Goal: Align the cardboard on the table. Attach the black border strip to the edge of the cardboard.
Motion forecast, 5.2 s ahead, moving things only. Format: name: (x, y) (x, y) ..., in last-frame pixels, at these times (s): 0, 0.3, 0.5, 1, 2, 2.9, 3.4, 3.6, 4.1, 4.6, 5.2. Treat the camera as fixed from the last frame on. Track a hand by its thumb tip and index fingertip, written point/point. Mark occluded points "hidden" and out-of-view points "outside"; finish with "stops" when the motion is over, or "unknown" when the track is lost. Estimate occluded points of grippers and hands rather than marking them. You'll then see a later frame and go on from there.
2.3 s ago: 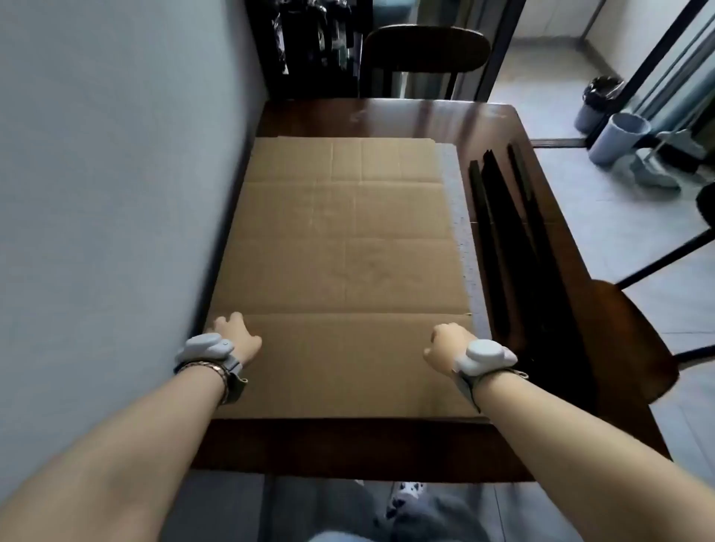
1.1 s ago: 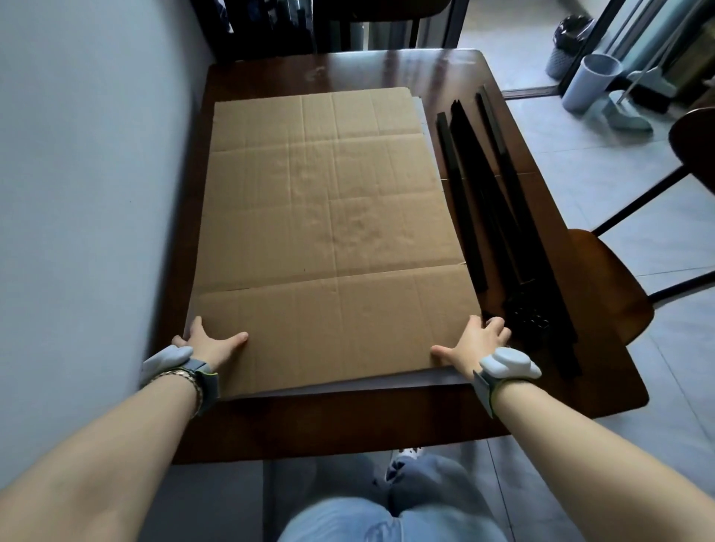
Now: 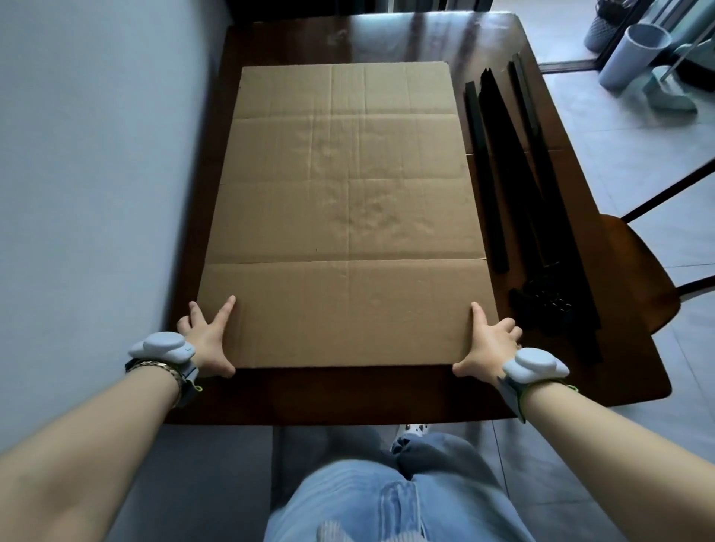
brown cardboard sheet: (346, 201) (330, 196) (330, 196) (327, 197) (327, 197) (327, 197) (327, 197) (327, 197) (327, 197) (330, 191) (327, 188)
short black border strip: (486, 177) (486, 177) (486, 177) (486, 177) (478, 123) (491, 335) (545, 368) (574, 366) (635, 405) (613, 416) (600, 393)
left hand: (231, 374)/(228, 295) (213, 369)/(222, 291) (209, 369)/(221, 291) (267, 288)/(267, 280) (477, 225)/(482, 225) (405, 266)/(411, 263) (463, 317)/(458, 316) (497, 318)/(472, 321) (454, 338)/(441, 349) (459, 336)/(454, 344) (495, 342)/(474, 340)
right hand: (450, 370)/(481, 299) (445, 357)/(466, 286) (448, 355)/(461, 292) (447, 331)/(467, 299) (458, 217)/(462, 210) (422, 286)/(419, 291) (458, 306)/(461, 323) (481, 308)/(486, 327) (507, 312)/(516, 330) (494, 311)/(497, 326) (502, 335)/(509, 347)

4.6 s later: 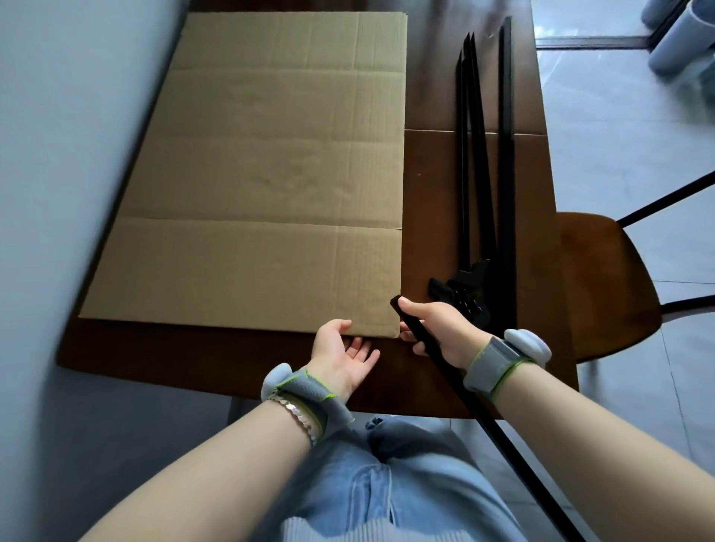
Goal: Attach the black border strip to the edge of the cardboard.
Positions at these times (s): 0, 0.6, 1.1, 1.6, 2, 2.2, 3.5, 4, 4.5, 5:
short black border strip: (492, 428) (482, 403) (574, 347) (578, 352) (573, 343) (568, 338) (541, 357) (524, 342) (482, 337) (372, 335)
left hand: (355, 323)/(360, 331) (394, 334)/(381, 329) (403, 326)/(367, 329) (395, 329)/(365, 329) (395, 328)/(364, 329) (386, 331)/(364, 327) (362, 320)/(360, 323) (351, 323)/(347, 320) (343, 322)/(353, 326) (258, 313)/(284, 328)
right hand: (394, 302)/(397, 317) (396, 328)/(402, 342) (398, 338)/(404, 322) (400, 338)/(404, 322) (397, 330)/(402, 315) (393, 331)/(400, 314) (377, 290)/(378, 284) (378, 289)/(381, 282) (377, 292)/(377, 286) (362, 300)/(367, 295)

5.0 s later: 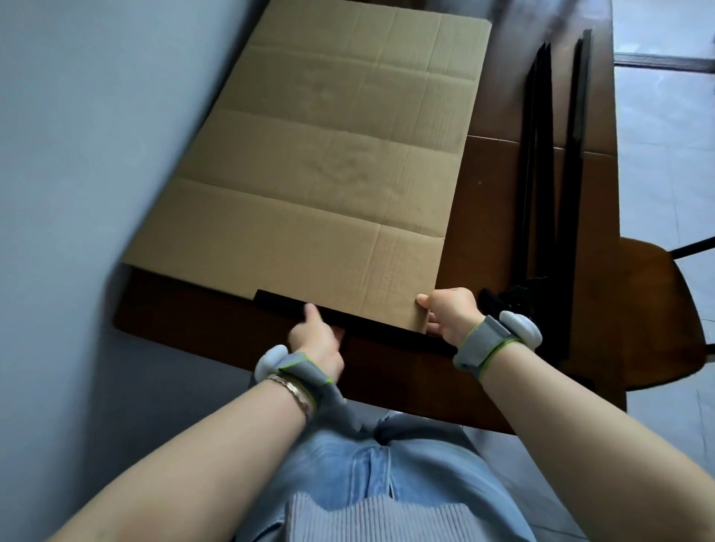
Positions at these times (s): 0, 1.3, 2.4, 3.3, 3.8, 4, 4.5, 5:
short black border strip: (419, 339) (274, 295) (259, 289) (270, 296) stops
long black border strip: (572, 179) (572, 179) (572, 179) (572, 179) (572, 177) (578, 186) (617, 1) (586, 180)
left hand: (310, 301)/(332, 320) (291, 289)/(301, 304) (317, 297)/(325, 310) (363, 319)/(369, 342) (417, 265)/(427, 274) (416, 270)/(425, 279) (498, 229)/(491, 228) (393, 172)/(412, 209)
right hand: (415, 303)/(417, 298) (405, 301)/(415, 289) (406, 304)/(414, 294) (435, 309)/(432, 312) (565, 266)/(577, 266) (579, 262)/(590, 258) (529, 150)/(542, 110) (411, 196)/(433, 181)

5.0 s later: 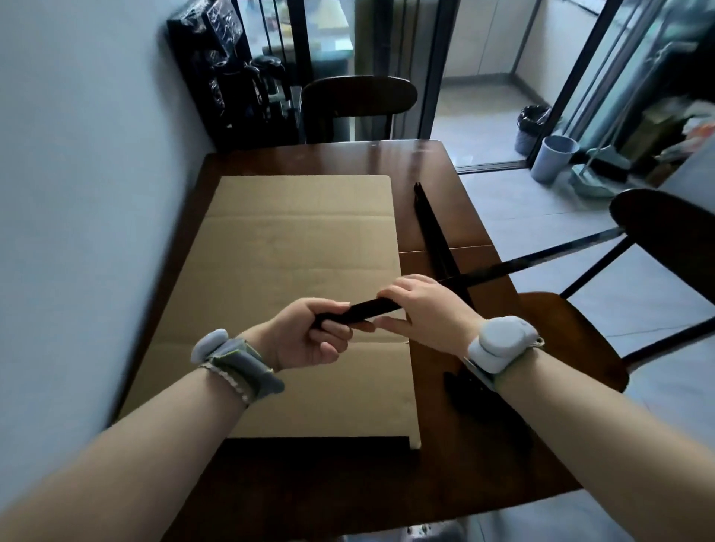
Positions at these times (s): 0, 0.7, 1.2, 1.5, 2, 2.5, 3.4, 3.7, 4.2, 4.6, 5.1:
short black border strip: (268, 444) (268, 444) (268, 444) (268, 444) (254, 447) (255, 438) (261, 434) (260, 434) (261, 432) (265, 429) (274, 431)
long black border strip: (480, 276) (456, 487) (469, 519) (463, 533) outside outside outside outside outside outside outside
left hand: (361, 312)/(378, 331) (324, 333)/(327, 329) (358, 368)/(364, 369) (364, 387)/(375, 384) (371, 475)/(372, 437) (385, 435)/(379, 413) (432, 433)/(413, 443) (441, 419)/(410, 434) (442, 424)/(410, 434) (404, 400)/(414, 415) (415, 396)/(422, 405)
right hand: (372, 320)/(382, 302) (359, 365)/(358, 401) (366, 372)/(377, 405) (374, 386)/(374, 414) (440, 422)/(438, 448) (432, 395)/(421, 423) (453, 427)/(453, 457) (444, 433)/(448, 456) (441, 430)/(450, 438) (441, 436)/(446, 442) (444, 410)/(445, 406)

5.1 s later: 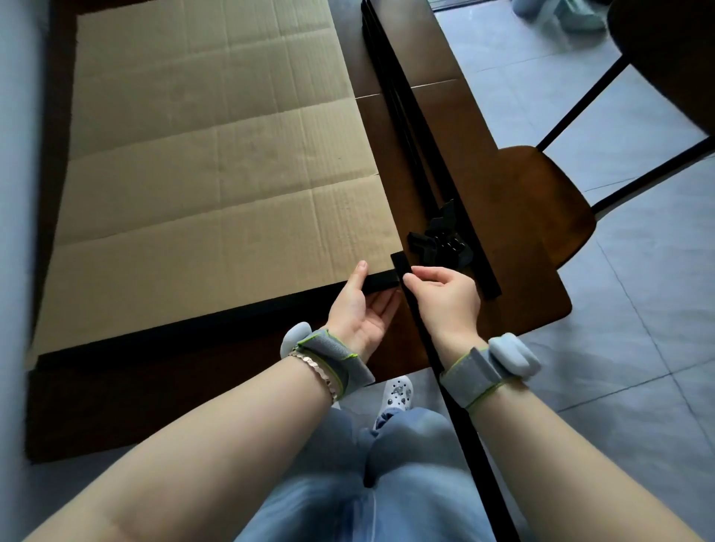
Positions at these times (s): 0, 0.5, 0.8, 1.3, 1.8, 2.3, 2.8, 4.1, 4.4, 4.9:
brown cardboard sheet: (214, 145) (208, 146) (209, 152) (210, 150) (209, 158) (205, 165) (206, 172) (193, 174) (189, 174) (189, 179)
short black border strip: (221, 322) (213, 328) (215, 335) (217, 337) (219, 338) (218, 342) (223, 345) (217, 347) stops
long black border strip: (469, 441) (442, 427) (431, 408) (433, 392) (429, 362) (411, 319) (391, 290) (345, 176) (336, 156) (332, 155)
left hand: (373, 263)/(381, 270) (367, 266)/(376, 277) (368, 277)/(375, 284) (370, 281)/(379, 288) (370, 276)/(378, 284) (367, 275)/(375, 282) (360, 279)/(368, 287) (353, 287)/(358, 290) stops
right hand: (405, 272)/(407, 268) (424, 306)/(414, 302) (401, 278)/(400, 274) (410, 306)/(410, 297) (415, 309)/(410, 298) (384, 245)/(391, 240) (404, 327)/(403, 311) (389, 304)/(389, 298) (368, 255)/(370, 251) (382, 292)/(381, 281)

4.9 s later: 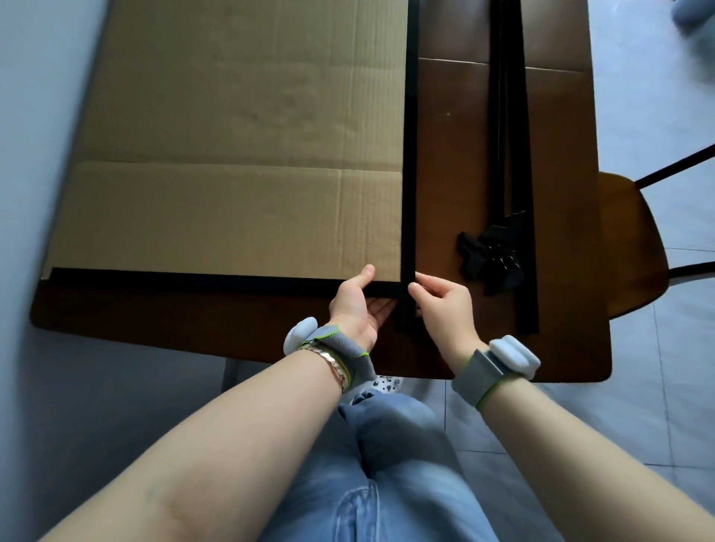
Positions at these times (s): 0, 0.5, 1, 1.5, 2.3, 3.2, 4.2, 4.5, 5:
brown cardboard sheet: (248, 95) (243, 101) (241, 96) (240, 78) (226, 37) outside outside (298, 8) (264, 26)
short black border strip: (226, 283) (221, 289) (221, 285) (211, 289) (221, 278) hidden hidden hidden hidden
long black border strip: (410, 117) (404, 109) (404, 103) (404, 85) (394, 73) (407, 18) (409, 18) (414, 30) (405, 60)
left hand: (377, 269)/(381, 272) (375, 270)/(380, 273) (375, 267)/(378, 269) (358, 277)/(378, 319) (324, 211)/(328, 161) outside outside outside outside
right hand: (409, 285)/(412, 273) (403, 237)/(406, 231) (408, 232)/(410, 225) (415, 234)/(403, 227) (371, 176)/(410, 154) outside outside outside outside

